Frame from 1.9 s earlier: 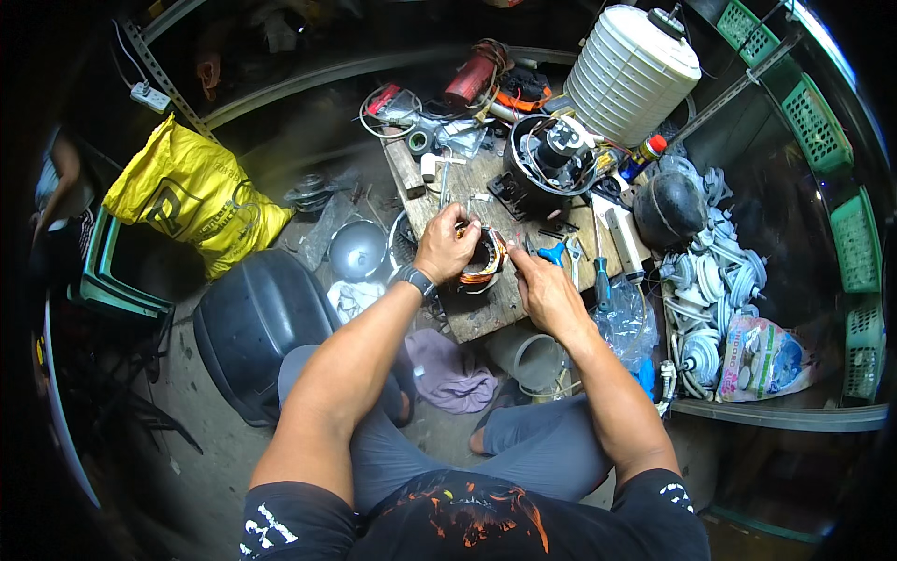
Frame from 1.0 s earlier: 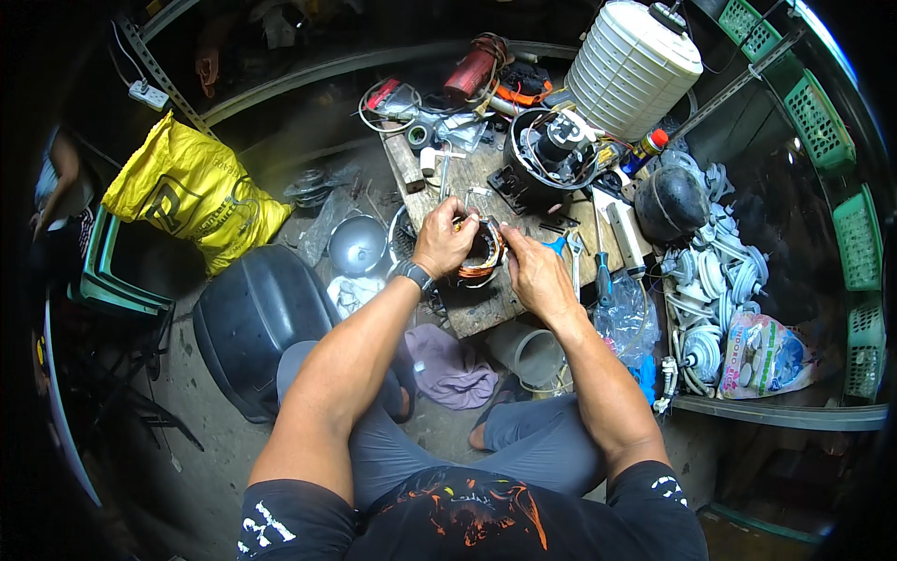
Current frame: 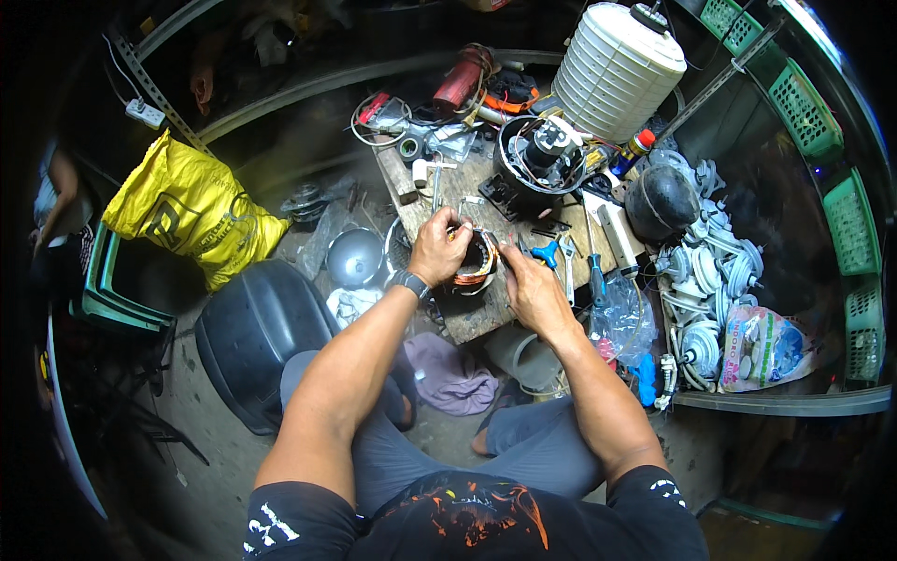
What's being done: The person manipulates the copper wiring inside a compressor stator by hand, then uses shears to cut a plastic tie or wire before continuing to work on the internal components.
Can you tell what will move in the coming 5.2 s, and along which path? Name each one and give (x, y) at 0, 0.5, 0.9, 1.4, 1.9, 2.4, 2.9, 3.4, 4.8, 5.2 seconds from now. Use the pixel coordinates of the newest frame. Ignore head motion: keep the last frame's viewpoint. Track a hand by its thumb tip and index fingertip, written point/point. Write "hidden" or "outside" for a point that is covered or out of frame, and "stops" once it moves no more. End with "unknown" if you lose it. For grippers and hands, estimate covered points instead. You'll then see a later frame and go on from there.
red-handled utility knife: (503, 258) (501, 257) (500, 253) (503, 264) (505, 264) (526, 257) (515, 280) (508, 225) (499, 256) (500, 259)
right hand: (511, 272)/(504, 243) (510, 268)/(502, 242) (510, 262)/(502, 238) (517, 279)/(505, 253) (516, 276)/(508, 253) (524, 259)/(524, 228) (490, 240)/(483, 233) (488, 223)/(493, 222) (514, 264)/(502, 236) (513, 271)/(500, 244)

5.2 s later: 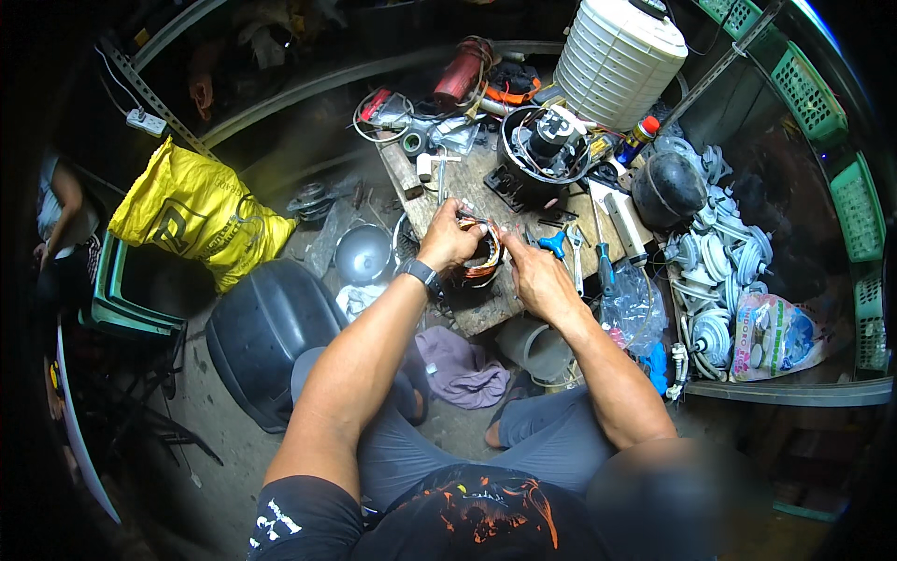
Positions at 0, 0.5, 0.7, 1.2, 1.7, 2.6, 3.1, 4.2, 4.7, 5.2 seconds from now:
red-handled utility knife: (506, 251) (508, 250) (511, 254) (523, 248) (517, 228) (511, 215) (518, 220) (528, 230) (517, 264) (508, 277)
left hand: (481, 227)/(462, 211) (481, 227)/(464, 211) (481, 227)/(465, 209) (482, 234)/(487, 224) (475, 240)/(475, 229) (446, 206)/(438, 206) (441, 175)/(433, 168) (403, 175)/(389, 170) (485, 281)/(476, 213) (485, 220)/(471, 218)
right hand: (519, 263)/(505, 236) (519, 258)/(504, 232) (522, 266)/(507, 242) (521, 253)/(522, 219) (489, 229)/(493, 224) (489, 219)/(494, 218) (491, 229)/(498, 225) (508, 236)/(509, 221) (489, 272)/(503, 248) (496, 281)/(506, 254)

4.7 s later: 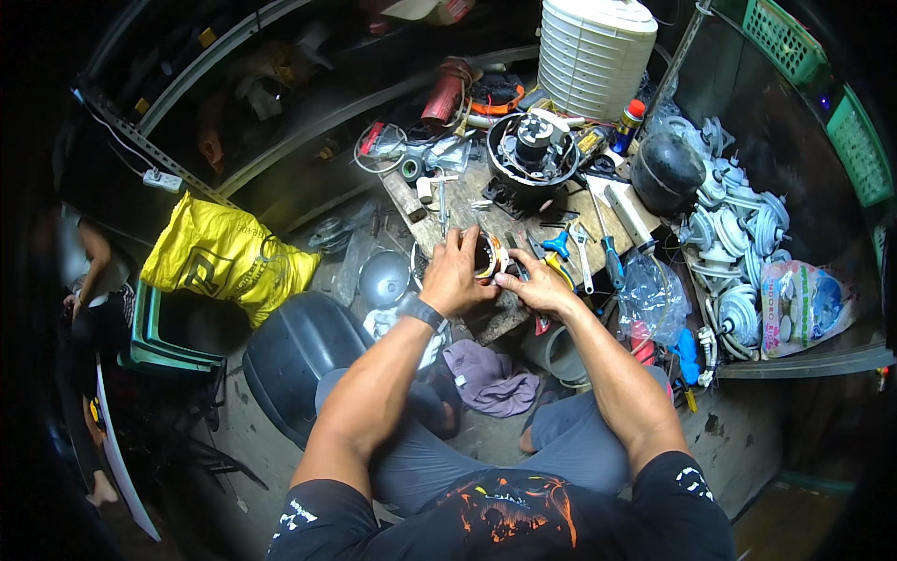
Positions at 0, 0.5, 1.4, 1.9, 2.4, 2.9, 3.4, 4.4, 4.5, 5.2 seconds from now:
red-handled utility knife: (526, 269) (517, 283) (512, 264) (509, 261) (511, 263) (514, 258) (516, 261) (510, 253) (515, 257) (514, 246)
left hand: (494, 289)/(477, 225) (486, 231)/(474, 230) (472, 242)/(469, 242) (470, 238)/(468, 232) (473, 238)/(471, 234) (476, 237)/(472, 231) (474, 236)/(470, 230) (472, 240)/(470, 232) stops
right hand: (498, 279)/(511, 255) (505, 288)/(513, 260) (515, 273)/(508, 237) (517, 276)/(508, 242) (520, 277)/(510, 241) (523, 275)/(514, 243) (521, 274)/(512, 245) (520, 265)/(508, 236) (522, 269)/(512, 239) (512, 248)/(500, 219)

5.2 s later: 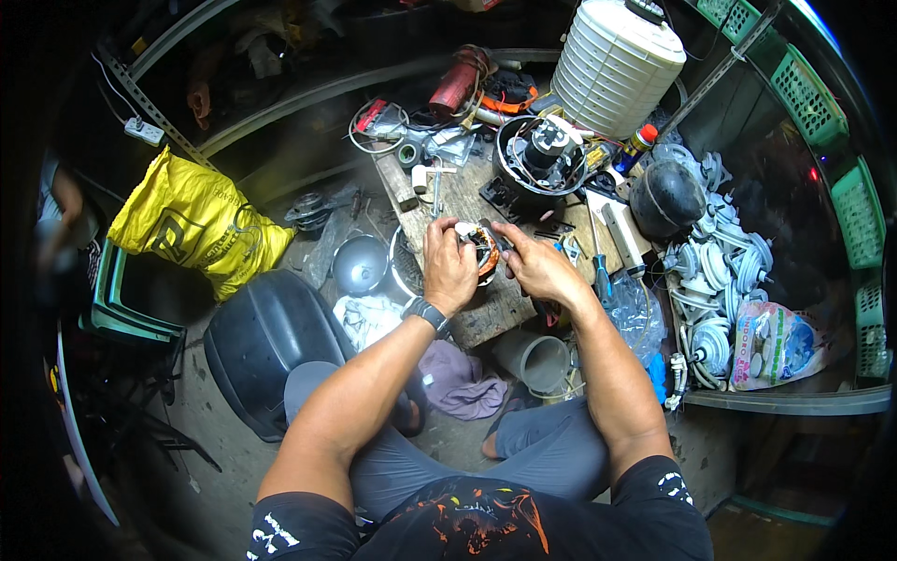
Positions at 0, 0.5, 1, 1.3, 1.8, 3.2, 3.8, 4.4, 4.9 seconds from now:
red-handled utility knife: (507, 252) (502, 251) (505, 251) (507, 253) (519, 260) (519, 252) (511, 225) (598, 233) (701, 225)
left hand: (467, 245)/(459, 229) (463, 243)/(463, 229) (465, 242)/(467, 229) (470, 242)/(468, 230) (485, 241)/(473, 234) (396, 186)/(392, 189) (494, 278)/(471, 239) (469, 240)/(458, 235) (364, 163)/(350, 175)
right hand: (506, 254)/(497, 222) (502, 253)/(494, 224) (503, 251)/(499, 226) (510, 254)/(506, 227) (497, 264)/(500, 241) (497, 256)/(498, 242) (490, 235)/(494, 229) (583, 248)/(591, 246) (702, 200)/(702, 202)

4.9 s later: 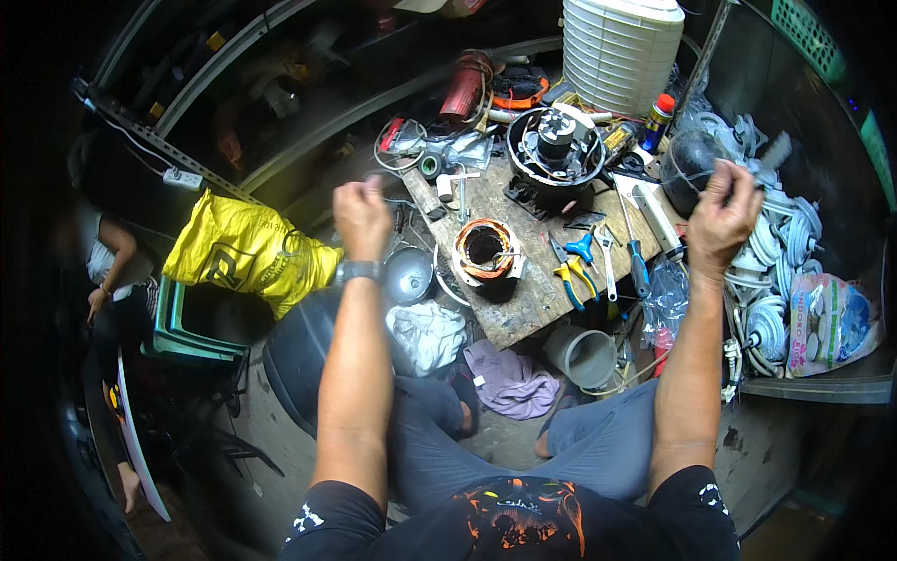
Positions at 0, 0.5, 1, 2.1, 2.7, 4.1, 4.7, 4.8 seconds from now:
red-handled utility knife: (722, 191) (618, 191) (553, 253) (528, 257) (517, 257) (539, 238) stops
left hand: (379, 184)/(370, 197) (479, 231)/(468, 217) (471, 217)/(471, 208) (473, 237)/(477, 236) (482, 241)/(485, 241) (485, 264)/(482, 255) (494, 269)/(494, 258) (497, 270)/(496, 259)
right hand: (717, 163)/(719, 165) (603, 223)/(608, 206) (546, 264)/(543, 246) (507, 270)/(511, 241) (498, 268)/(499, 257) (526, 259)/(523, 241) (522, 259)/(524, 253) (522, 259)/(526, 253)

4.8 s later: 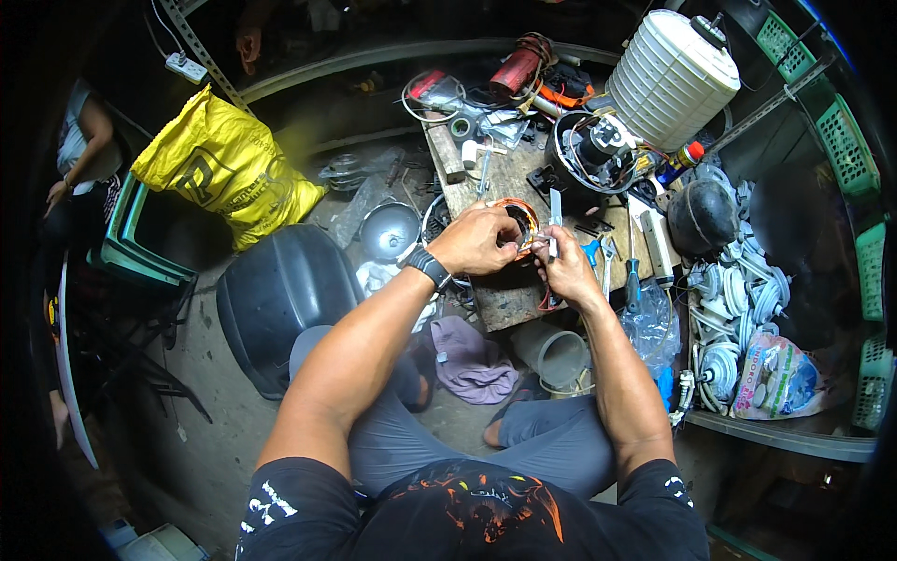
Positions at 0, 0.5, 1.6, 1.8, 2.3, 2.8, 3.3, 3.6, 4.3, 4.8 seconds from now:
red-handled utility knife: (554, 238) (551, 231) (559, 228) (553, 226) (548, 225) (545, 224) (550, 221) (555, 223) (543, 261) (547, 253)
left hand: (513, 251)/(512, 240) (517, 245)/(496, 242) (517, 248)/(517, 230) (517, 246)/(511, 236) (511, 243)/(507, 238) (510, 245)/(506, 241) (500, 230)/(498, 221) (502, 226)/(502, 212) (511, 277)/(501, 189) (515, 249)/(492, 187)
right hand: (532, 247)/(536, 243) (527, 233)/(535, 229) (537, 247)/(538, 232) (537, 250)/(536, 233) (532, 243)/(534, 232) (533, 240)/(531, 231) (530, 233)/(533, 227) (537, 231)/(540, 224) (518, 269)/(544, 232) (514, 267)/(536, 227)

